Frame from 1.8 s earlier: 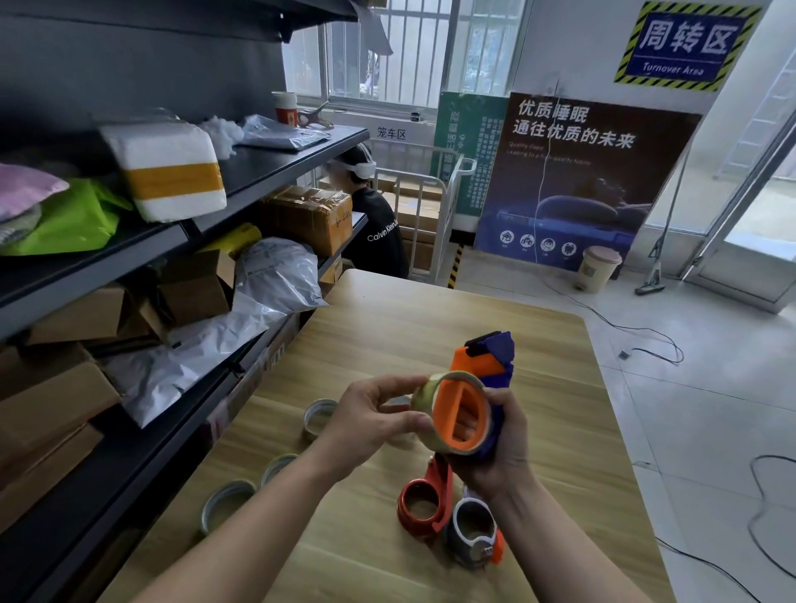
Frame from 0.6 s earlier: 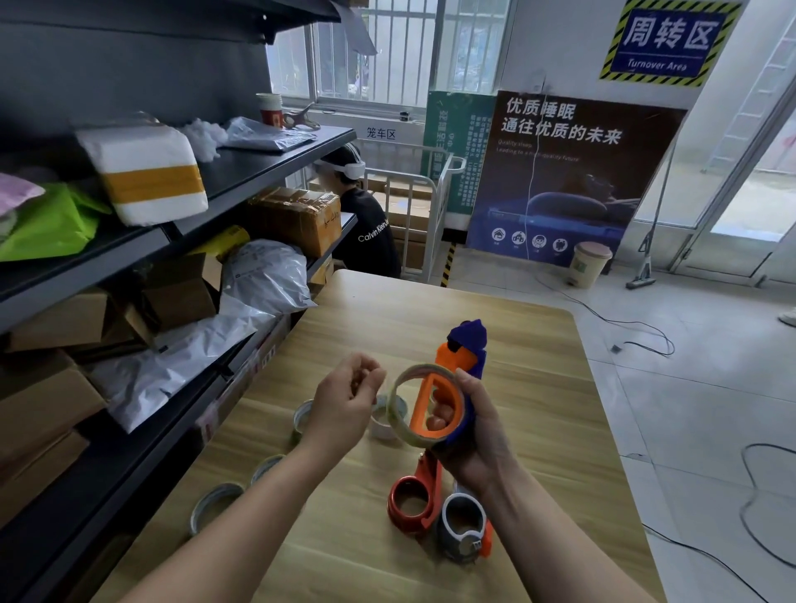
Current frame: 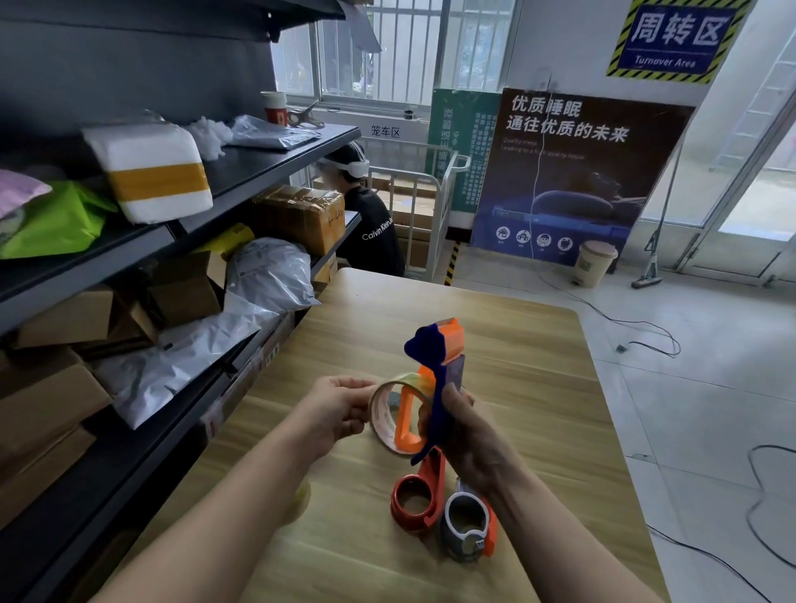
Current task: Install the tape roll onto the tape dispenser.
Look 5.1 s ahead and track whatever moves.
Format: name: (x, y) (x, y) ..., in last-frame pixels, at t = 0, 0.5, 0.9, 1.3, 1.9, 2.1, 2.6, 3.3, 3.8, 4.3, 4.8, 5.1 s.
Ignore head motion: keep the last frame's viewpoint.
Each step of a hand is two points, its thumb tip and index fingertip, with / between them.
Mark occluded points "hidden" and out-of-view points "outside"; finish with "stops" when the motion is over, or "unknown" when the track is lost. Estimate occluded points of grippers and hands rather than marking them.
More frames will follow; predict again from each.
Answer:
blue and orange tape dispenser: (433, 383) (403, 410) (395, 412) (412, 404) (414, 410) (414, 411) (415, 407) (408, 410) (410, 421) (397, 433) (404, 421) (405, 419)
pale yellow-green tape roll: (400, 412) (406, 391) (410, 375) (427, 367) (427, 373) (425, 373) (429, 371) hidden hidden hidden hidden hidden
left hand: (384, 395)/(385, 394) (365, 369)/(366, 364) (368, 343)/(369, 346) (380, 363)/(382, 365) (381, 389)/(388, 389) (385, 390)/(392, 391) (388, 376)/(395, 379) (356, 325)/(365, 331) (369, 330)/(377, 334) (332, 304)/(339, 309) (344, 309)/(350, 315) (371, 360)/(377, 364)
right hand: (439, 399)/(417, 393) (395, 465)/(390, 415) (380, 446)/(400, 408) (394, 429)/(418, 405) (392, 438)/(407, 404) (390, 438)/(406, 403) (395, 435)/(406, 402) (395, 442)/(406, 434) (399, 445)/(415, 452) (389, 466)/(398, 460) (395, 443)/(410, 454) (392, 436)/(409, 452)

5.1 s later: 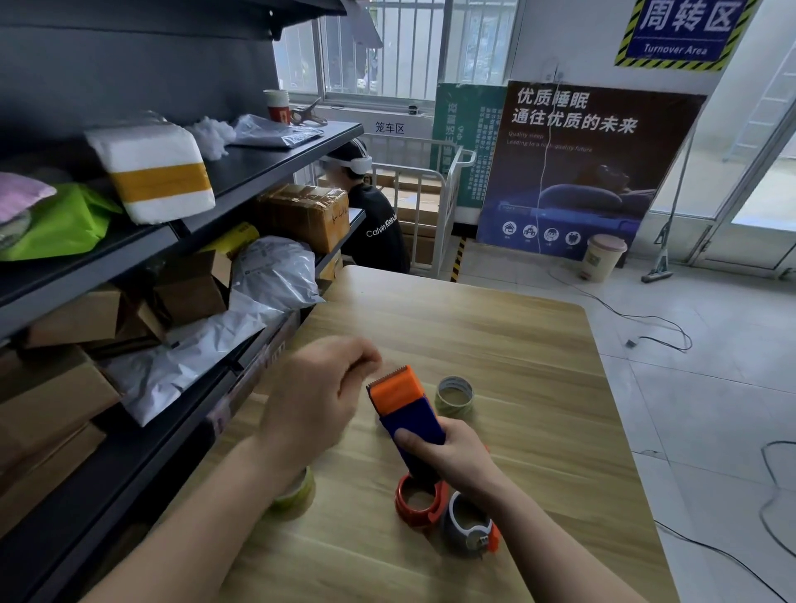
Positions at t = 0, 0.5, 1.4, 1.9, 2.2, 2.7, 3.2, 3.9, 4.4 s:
blue and orange tape dispenser: (407, 415) (413, 397) (450, 406) (481, 453) (505, 501) outside outside outside outside
left hand: (370, 358)/(376, 361) (408, 423)/(415, 420) (429, 468)/(432, 423) (460, 491)/(464, 478) (470, 527)/(479, 527) outside outside outside outside
right hand: (393, 433)/(411, 449) (398, 425)/(406, 423) (454, 415)/(433, 427) (468, 433)/(431, 459) (456, 512)/(443, 528) outside outside outside outside

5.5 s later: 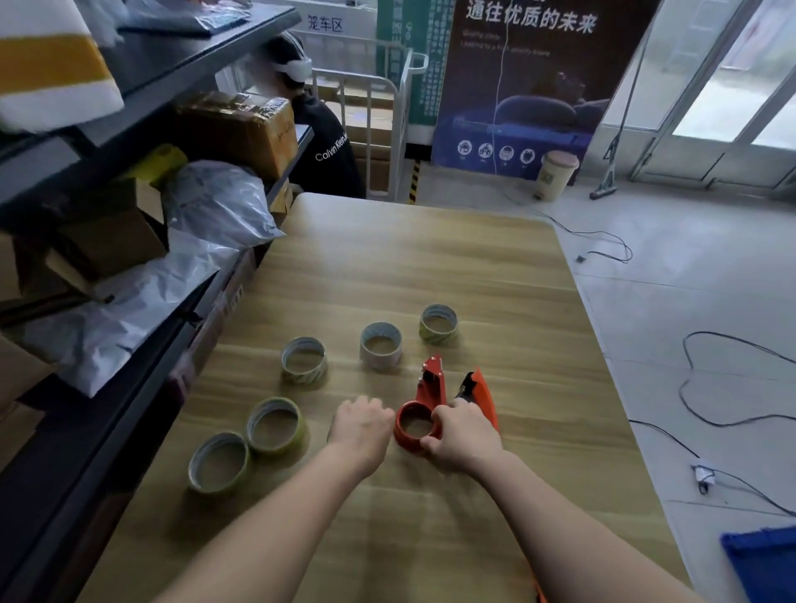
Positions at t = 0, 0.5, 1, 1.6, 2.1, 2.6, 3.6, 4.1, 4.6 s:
red tape dispenser: (422, 408) (421, 414) (396, 406) (363, 394) (358, 352) (357, 327) (381, 334) (407, 343) (392, 329)
yellow tape roll: (277, 429) (277, 429) (277, 429) (277, 425) (315, 368) (321, 338) (347, 356) (369, 361) (357, 351)
left hand: (379, 424)/(383, 416) (403, 440)/(397, 433) (381, 436)/(374, 427) (290, 449)/(286, 437) (313, 389)/(313, 381) (345, 365)/(344, 350) (332, 337)/(340, 318) (347, 338)/(348, 322) (321, 320)/(338, 342)
right hand: (419, 433)/(433, 420) (437, 405)/(444, 400) (402, 403)/(403, 405) (358, 397)/(365, 392) (335, 378)/(353, 357) (335, 364)/(351, 329) (410, 306)/(344, 329) (434, 287)/(368, 329) (410, 316)/(368, 332)

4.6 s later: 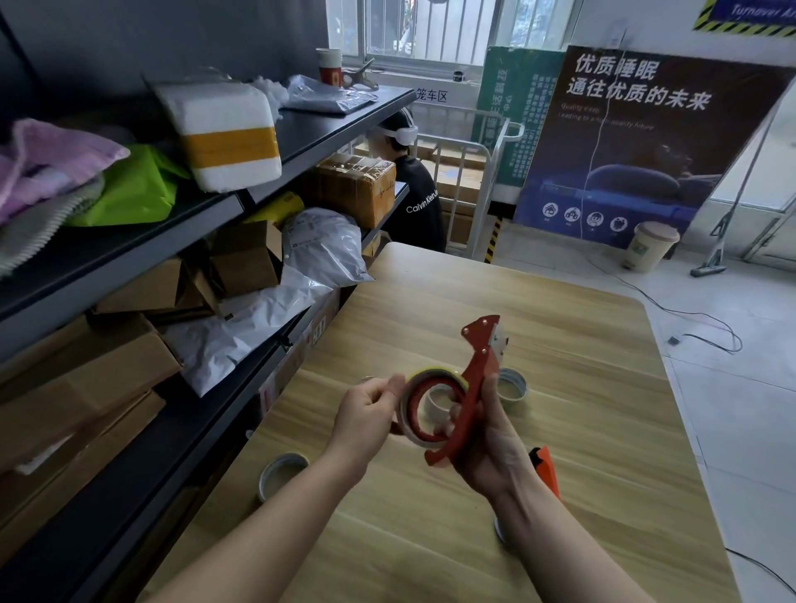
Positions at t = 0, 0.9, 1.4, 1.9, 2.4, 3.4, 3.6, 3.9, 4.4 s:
red tape dispenser: (468, 392) (481, 382) (482, 378) (424, 387) (404, 421) (410, 440) (412, 447) (416, 444) (423, 447)
yellow tape roll: (433, 407) (443, 402) (443, 398) (391, 403) (404, 377) (414, 391) (414, 400) (417, 398) (423, 403)
left hand: (404, 372)/(414, 394) (405, 370)/(412, 373) (407, 370)/(417, 368) (401, 360)/(396, 379) (405, 363)/(422, 338) (418, 381)/(435, 333) (418, 388)/(439, 341) (421, 386)/(442, 344) (427, 389)/(441, 365)
right hand: (492, 387)/(445, 390) (512, 367)/(461, 385) (510, 361)/(459, 382) (411, 407)/(404, 384) (377, 427)/(396, 401) (388, 441)/(404, 409) (388, 448)/(404, 415) (396, 445)/(406, 413) (401, 448)/(405, 412)

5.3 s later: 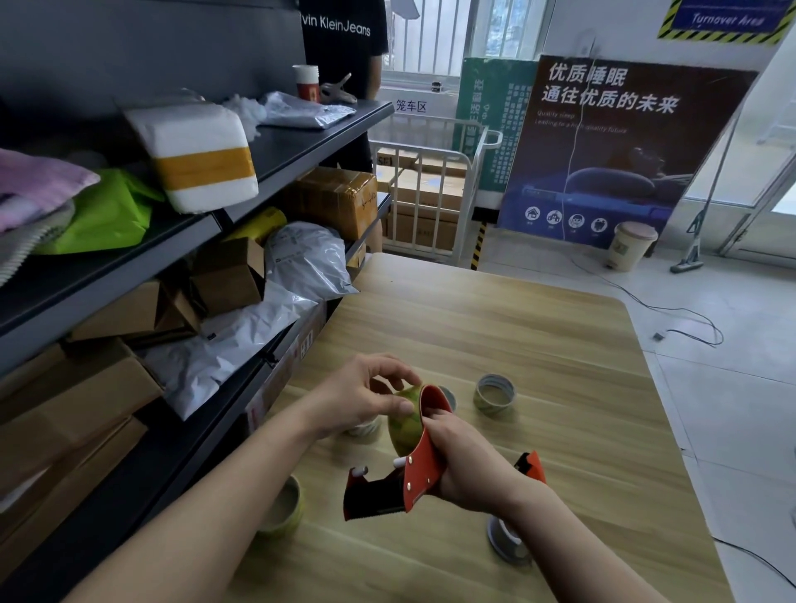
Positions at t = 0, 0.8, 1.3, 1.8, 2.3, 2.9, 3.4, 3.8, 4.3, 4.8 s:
red tape dispenser: (412, 464) (412, 464) (412, 465) (417, 465) (417, 476) (419, 468) (420, 472) (417, 471) (421, 476) (424, 483)
left hand: (413, 409)/(421, 385) (409, 406)/(426, 368) (409, 406)/(426, 361) (411, 408)/(421, 387) (411, 399)/(414, 399) (411, 384)/(432, 377) (410, 388)/(434, 376) (407, 385)/(426, 380) (413, 394)/(420, 397) (407, 401)/(423, 399)
right hand: (390, 473)/(391, 434) (392, 484)/(390, 435) (390, 484)/(388, 436) (394, 484)/(390, 439) (397, 491)/(405, 459) (397, 487)/(402, 453) (399, 496)/(402, 456) (398, 497)/(391, 449) (403, 499)/(405, 458) (408, 510)/(411, 459)

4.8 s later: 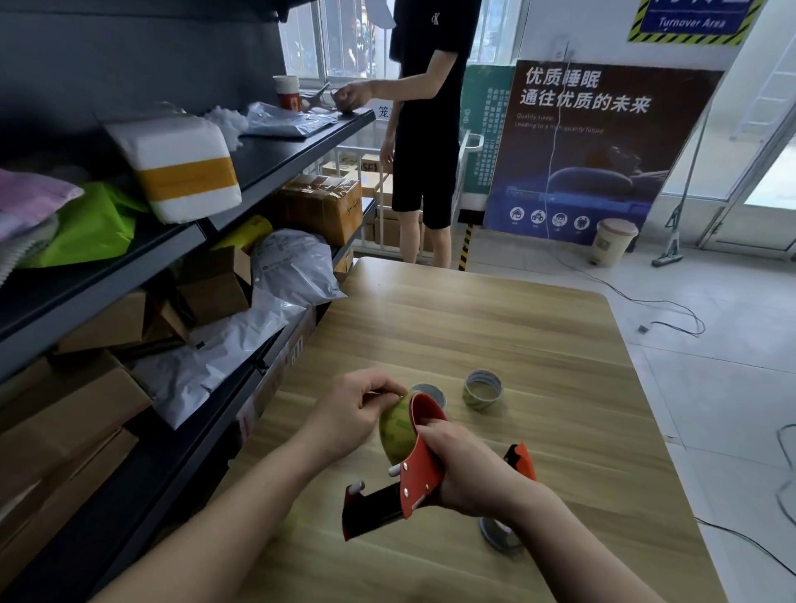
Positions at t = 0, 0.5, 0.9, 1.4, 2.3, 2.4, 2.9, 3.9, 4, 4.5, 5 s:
red tape dispenser: (412, 474) (415, 482) (415, 478) (414, 468) (399, 459) (402, 455) (403, 454) (401, 450) (402, 450) (400, 447) (391, 469)
yellow tape roll: (398, 428) (399, 435) (402, 431) (400, 420) (399, 405) (401, 401) (404, 395) (412, 386) (412, 386) (421, 381) (399, 415)
left hand: (393, 396)/(408, 393) (400, 393)/(402, 398) (403, 396)/(399, 398) (387, 385)/(402, 380) (381, 396)/(390, 393) (385, 391)/(393, 380) (393, 380)/(397, 374) (411, 385)/(407, 352) (409, 387)/(410, 358) (406, 409)/(418, 367) (420, 383)/(442, 372)
right hand: (397, 501)/(399, 452) (405, 504)/(403, 452) (403, 499)/(400, 452) (389, 480)/(395, 431) (417, 453)/(405, 435) (417, 444)/(408, 429) (423, 443)/(406, 422) (413, 410)/(408, 403) (410, 409)/(409, 400) (409, 401)/(411, 402) (396, 422)/(393, 421)

